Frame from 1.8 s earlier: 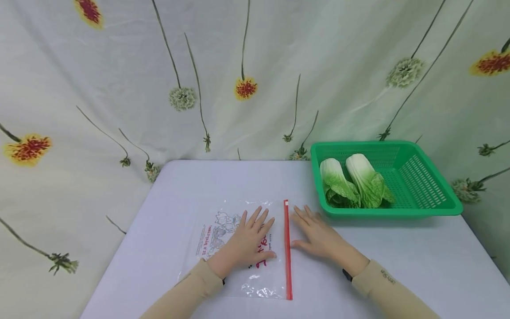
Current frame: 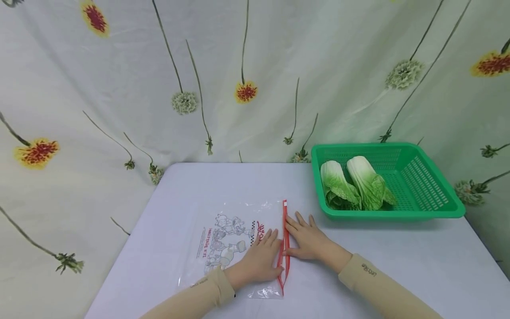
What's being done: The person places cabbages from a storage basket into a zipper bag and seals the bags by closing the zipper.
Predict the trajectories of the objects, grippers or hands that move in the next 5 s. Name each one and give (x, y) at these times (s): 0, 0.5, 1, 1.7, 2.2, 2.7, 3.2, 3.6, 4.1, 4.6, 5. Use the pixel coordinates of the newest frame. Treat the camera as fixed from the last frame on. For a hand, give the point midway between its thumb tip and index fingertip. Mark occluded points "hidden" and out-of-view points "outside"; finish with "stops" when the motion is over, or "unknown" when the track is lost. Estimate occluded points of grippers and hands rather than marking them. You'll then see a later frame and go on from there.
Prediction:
clear zipper bag with red zip: (236, 248) (242, 238) (253, 184) (246, 218) (251, 210) (263, 203) (259, 200) (256, 199) (257, 198) (260, 198) (260, 201)
larger napa cabbage: (368, 183) (368, 183) (368, 183) (368, 183) (368, 183) (368, 183) (368, 183) (363, 180) (364, 172) (354, 130) (300, 131)
left hand: (272, 254) (264, 229) (215, 208) (214, 205) (216, 198) (234, 192) (229, 192) (228, 195) (229, 194) (233, 192) (235, 191)
right hand: (274, 237) (272, 230) (267, 200) (259, 216) (265, 211) (291, 174) (344, 152) (351, 166) (353, 157) (352, 109) (318, 112)

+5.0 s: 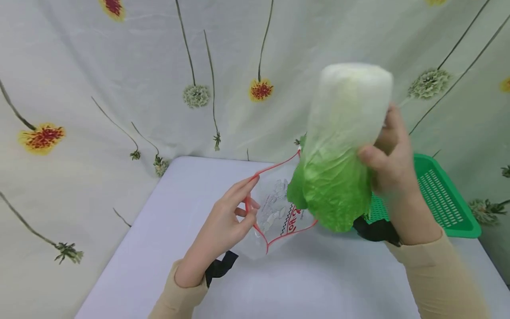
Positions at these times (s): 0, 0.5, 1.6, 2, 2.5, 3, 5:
clear zipper bag with red zip: (275, 209) (273, 225) (275, 231) (278, 226) (277, 221) (282, 212) hidden
larger napa cabbage: (343, 146) (280, 186) (294, 211) (289, 217) (287, 222) (291, 212) hidden
left hand: (246, 194) (245, 206) (250, 202) (248, 199) (238, 195) (227, 205) unknown
right hand: (347, 120) (271, 180) (270, 215) (270, 214) (294, 191) (301, 173) unknown

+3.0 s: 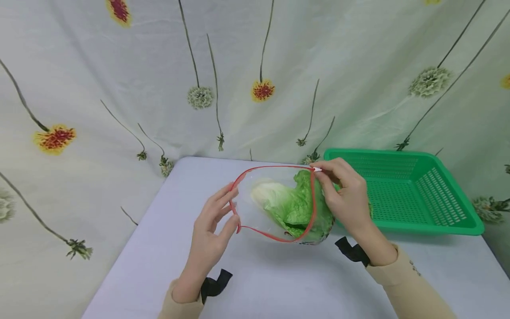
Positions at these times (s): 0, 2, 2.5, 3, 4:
clear zipper bag with red zip: (283, 208) hidden hidden (277, 197) (284, 229)
larger napa cabbage: (290, 206) hidden hidden (273, 202) (283, 225)

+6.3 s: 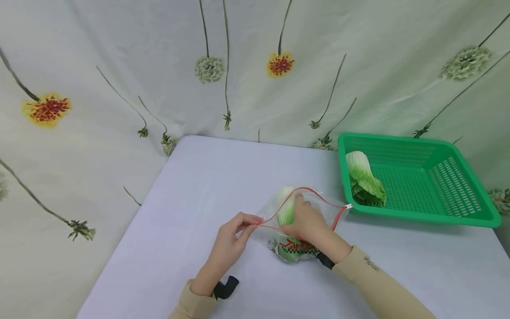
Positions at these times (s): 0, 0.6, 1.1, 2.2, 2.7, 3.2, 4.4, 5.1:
clear zipper bag with red zip: (296, 229) (292, 226) (293, 236) (302, 231) (300, 211) (299, 188) (310, 208) (312, 212)
larger napa cabbage: (290, 220) (289, 219) (293, 227) (305, 229) (303, 220) (300, 209) (310, 221) (311, 225)
left hand: (248, 224) (231, 198) (234, 208) (233, 199) unknown
right hand: (280, 210) (280, 213) (283, 221) (345, 209) unknown

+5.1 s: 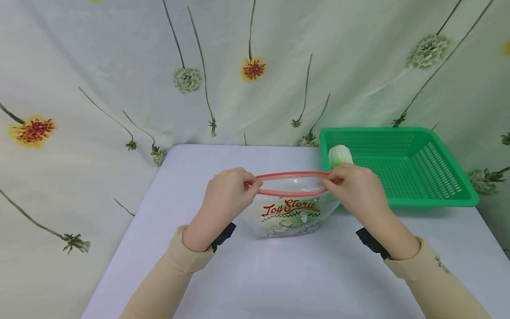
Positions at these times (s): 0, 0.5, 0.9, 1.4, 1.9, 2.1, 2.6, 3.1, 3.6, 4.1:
clear zipper bag with red zip: (291, 206) (291, 201) (292, 195) (291, 199) (291, 206) (290, 217) (291, 218) (295, 223) stops
larger napa cabbage: (290, 219) (290, 217) (289, 202) (288, 202) (288, 215) (287, 221) (288, 226) stops
left hand: (248, 186) (247, 187) (254, 187) (254, 185) (249, 196) (249, 213) (252, 207) (252, 211) (252, 215) (248, 211)
right hand: (313, 185) (310, 179) (309, 173) (315, 180) (305, 209) (303, 215) (301, 217) (330, 150) (337, 157) (338, 169)

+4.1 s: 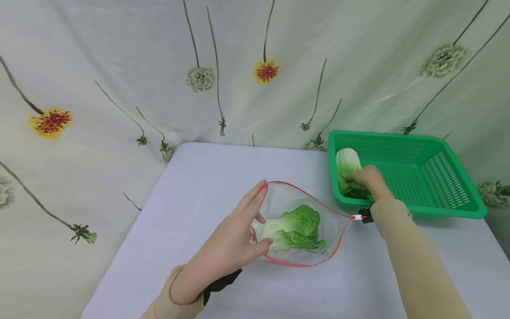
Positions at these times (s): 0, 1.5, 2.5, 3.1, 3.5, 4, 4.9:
clear zipper bag with red zip: (301, 226) (287, 228) (283, 216) (283, 213) (280, 213) (280, 209) (274, 207)
smaller napa cabbage: (352, 173) (278, 186) (284, 222) (289, 214) (288, 214) (287, 214) (284, 212)
left hand: (257, 211) (257, 203) (246, 190) (239, 187) (237, 188) (225, 202) (209, 186)
right hand: (346, 174) (288, 187) (279, 211) (323, 189) (316, 193) (313, 193) (314, 187)

